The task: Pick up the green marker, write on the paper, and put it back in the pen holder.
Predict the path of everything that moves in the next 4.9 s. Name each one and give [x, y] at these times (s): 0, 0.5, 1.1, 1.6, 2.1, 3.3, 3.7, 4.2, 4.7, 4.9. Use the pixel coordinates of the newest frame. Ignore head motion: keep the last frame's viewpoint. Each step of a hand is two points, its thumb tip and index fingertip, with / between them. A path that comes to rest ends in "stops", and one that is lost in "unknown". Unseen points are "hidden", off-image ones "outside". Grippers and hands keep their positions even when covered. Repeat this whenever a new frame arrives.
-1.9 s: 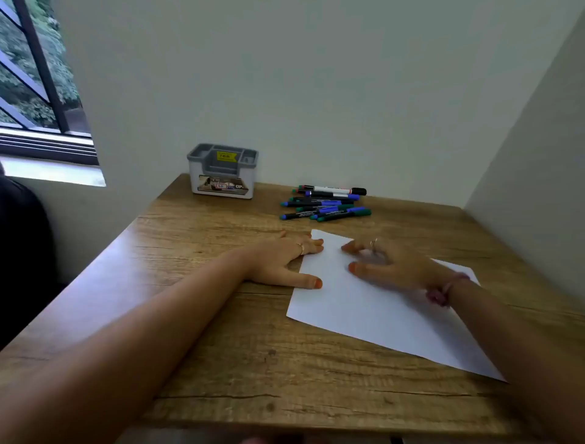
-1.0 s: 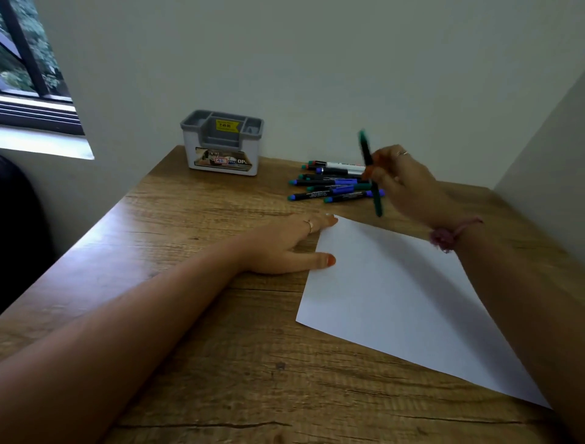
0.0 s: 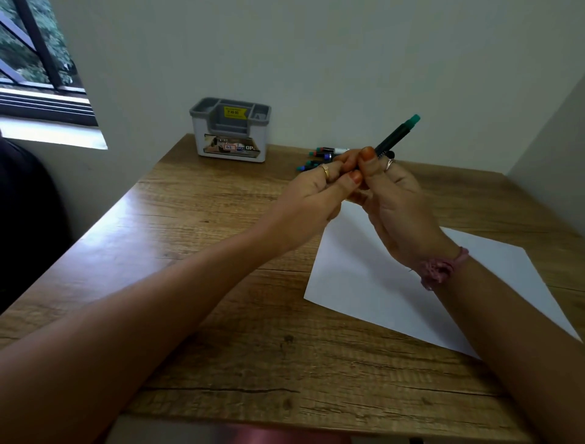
black marker with green cap: [379, 149] [394, 143] [373, 229] [349, 237] [353, 239] [355, 236] [355, 232] [354, 229] [394, 202] [384, 210]
left hand: [355, 173]/[376, 170] [349, 187]/[346, 206] [322, 254]/[327, 234] [321, 258]/[333, 225] [317, 260]/[332, 222] [319, 265]/[333, 230] [319, 261]/[333, 226] [317, 264]/[331, 229] [305, 214]/[311, 211] [300, 207]/[310, 208]
right hand: [362, 154]/[339, 166] [382, 139]/[355, 150] [342, 235]/[321, 245] [323, 270]/[311, 268] [321, 272]/[320, 275] [322, 267]/[321, 268] [324, 265]/[321, 265] [322, 264]/[319, 262] [357, 208]/[348, 206] [358, 199]/[342, 198]

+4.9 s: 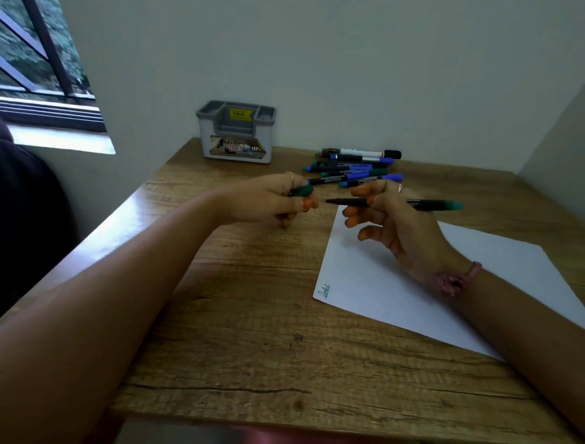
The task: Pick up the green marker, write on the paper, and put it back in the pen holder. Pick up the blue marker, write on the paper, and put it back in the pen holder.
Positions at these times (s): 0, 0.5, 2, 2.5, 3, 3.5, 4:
black marker with green cap: [395, 204] [388, 200] [340, 179] [175, 55] [203, 95] [219, 99] [219, 99]
left hand: [307, 205]/[317, 205] [315, 209]/[328, 202] [322, 158]/[314, 132] [166, 34]/[143, 14] [203, 92]/[188, 68] [291, 137]/[294, 131] [356, 177]/[348, 171]
right hand: [366, 194]/[351, 193] [367, 191]/[361, 192] [353, 192]/[351, 187] [331, 231]/[325, 208] stops

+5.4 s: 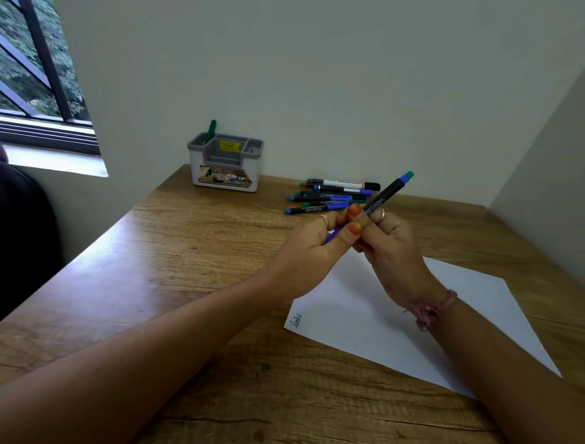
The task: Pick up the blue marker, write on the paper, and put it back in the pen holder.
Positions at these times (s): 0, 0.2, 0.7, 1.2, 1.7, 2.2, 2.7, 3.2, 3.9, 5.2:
black marker with blue cap: [371, 206] [379, 202] [369, 238] [357, 261] [336, 251] [335, 251] [337, 250] [338, 245] [337, 244] [335, 242]
left hand: [356, 222]/[368, 225] [366, 218]/[373, 218] [314, 259]/[317, 240] [307, 273]/[319, 245] [307, 275]/[318, 251] [304, 274]/[316, 249] [306, 274]/[318, 251] [308, 267]/[318, 251] [307, 269]/[317, 252] [303, 243]/[308, 252]
right hand: [350, 204]/[339, 224] [363, 202]/[345, 213] [333, 246]/[327, 240] [321, 285]/[308, 281] [307, 285]/[307, 285] [303, 282]/[300, 284] [306, 283]/[303, 284] [308, 279]/[307, 280] [307, 276]/[305, 277] [312, 242]/[307, 233]

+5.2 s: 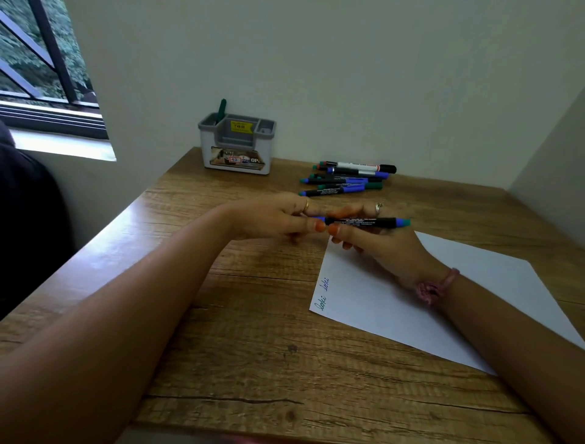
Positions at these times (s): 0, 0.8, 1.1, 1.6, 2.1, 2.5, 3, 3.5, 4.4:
black marker with blue cap: [358, 222] [341, 188] [341, 190] [239, 138] [192, 82] [211, 104] [209, 103] [215, 98] [215, 98]
black marker with blue cap: [332, 191] [332, 191] [332, 191] [332, 191] [332, 191] [332, 191] [332, 191] [332, 191] [355, 173]
left hand: [323, 224]/[329, 234] [313, 165]/[316, 148] [316, 172]/[316, 147] [225, 112]/[214, 111] [186, 59]/[172, 56] [213, 95]/[201, 88] [214, 93]/[203, 85] [216, 73]/[208, 68] [326, 175]/[328, 157]
right hand: [334, 223]/[329, 213] [363, 198]/[353, 201] [361, 197]/[352, 213] [329, 235]/[327, 225] [327, 235]/[325, 223] [325, 237]/[329, 231] [325, 238]/[332, 232] [326, 235]/[324, 223] [342, 225]/[336, 207]

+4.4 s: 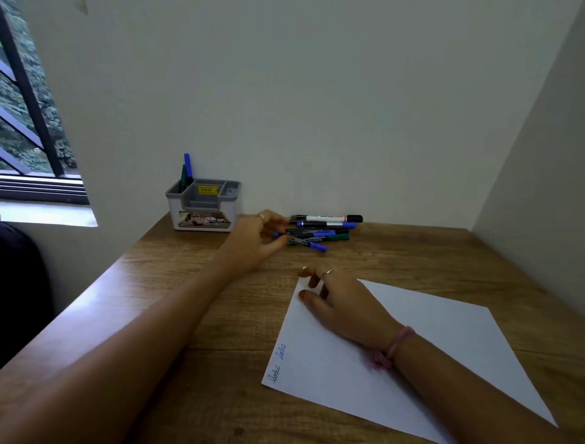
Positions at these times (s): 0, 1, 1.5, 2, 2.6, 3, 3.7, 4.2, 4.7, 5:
black marker with blue cap: [301, 242] [338, 248] [344, 256] [320, 295] [316, 288] [316, 287] [319, 281] [318, 281] [319, 279] [333, 265]
left hand: [286, 236]/[287, 219] [330, 255]/[334, 281] [266, 231]/[301, 258] [294, 300]/[301, 286] [295, 306]/[303, 284] [295, 307]/[301, 286] [295, 307]/[303, 285] [295, 308]/[303, 287] [295, 307]/[304, 283] [292, 300]/[292, 280]
right hand: [300, 287]/[295, 268] [319, 249]/[314, 263] [326, 246]/[326, 256] [300, 308]/[291, 312] [294, 311]/[293, 314] [292, 311]/[289, 315] [293, 305]/[292, 307] [291, 306]/[296, 308] [291, 303]/[295, 309] [302, 279]/[306, 281]

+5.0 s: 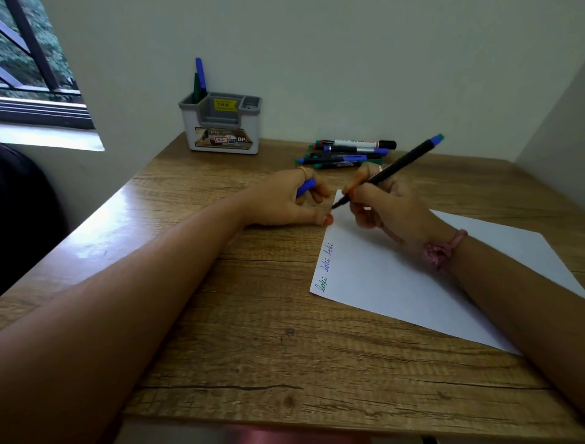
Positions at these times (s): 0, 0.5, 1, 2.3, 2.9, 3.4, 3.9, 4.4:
black marker with blue cap: [388, 171] [385, 171] [357, 177] [251, 98] [170, 32] [196, 71] stops
left hand: [332, 216]/[331, 196] [319, 193]/[325, 192] [308, 167]/[329, 158] [235, 73]/[221, 64] [164, 14]/outside [201, 66]/[189, 58] [194, 46]/[170, 35] [320, 121]/[317, 120]
right hand: [347, 191]/[352, 193] [359, 173]/[361, 174] [376, 169]/[346, 164] [327, 218]/[324, 209] [328, 218]/[335, 212] [328, 212]/[325, 212] [326, 212]/[323, 209] [328, 218]/[336, 215]

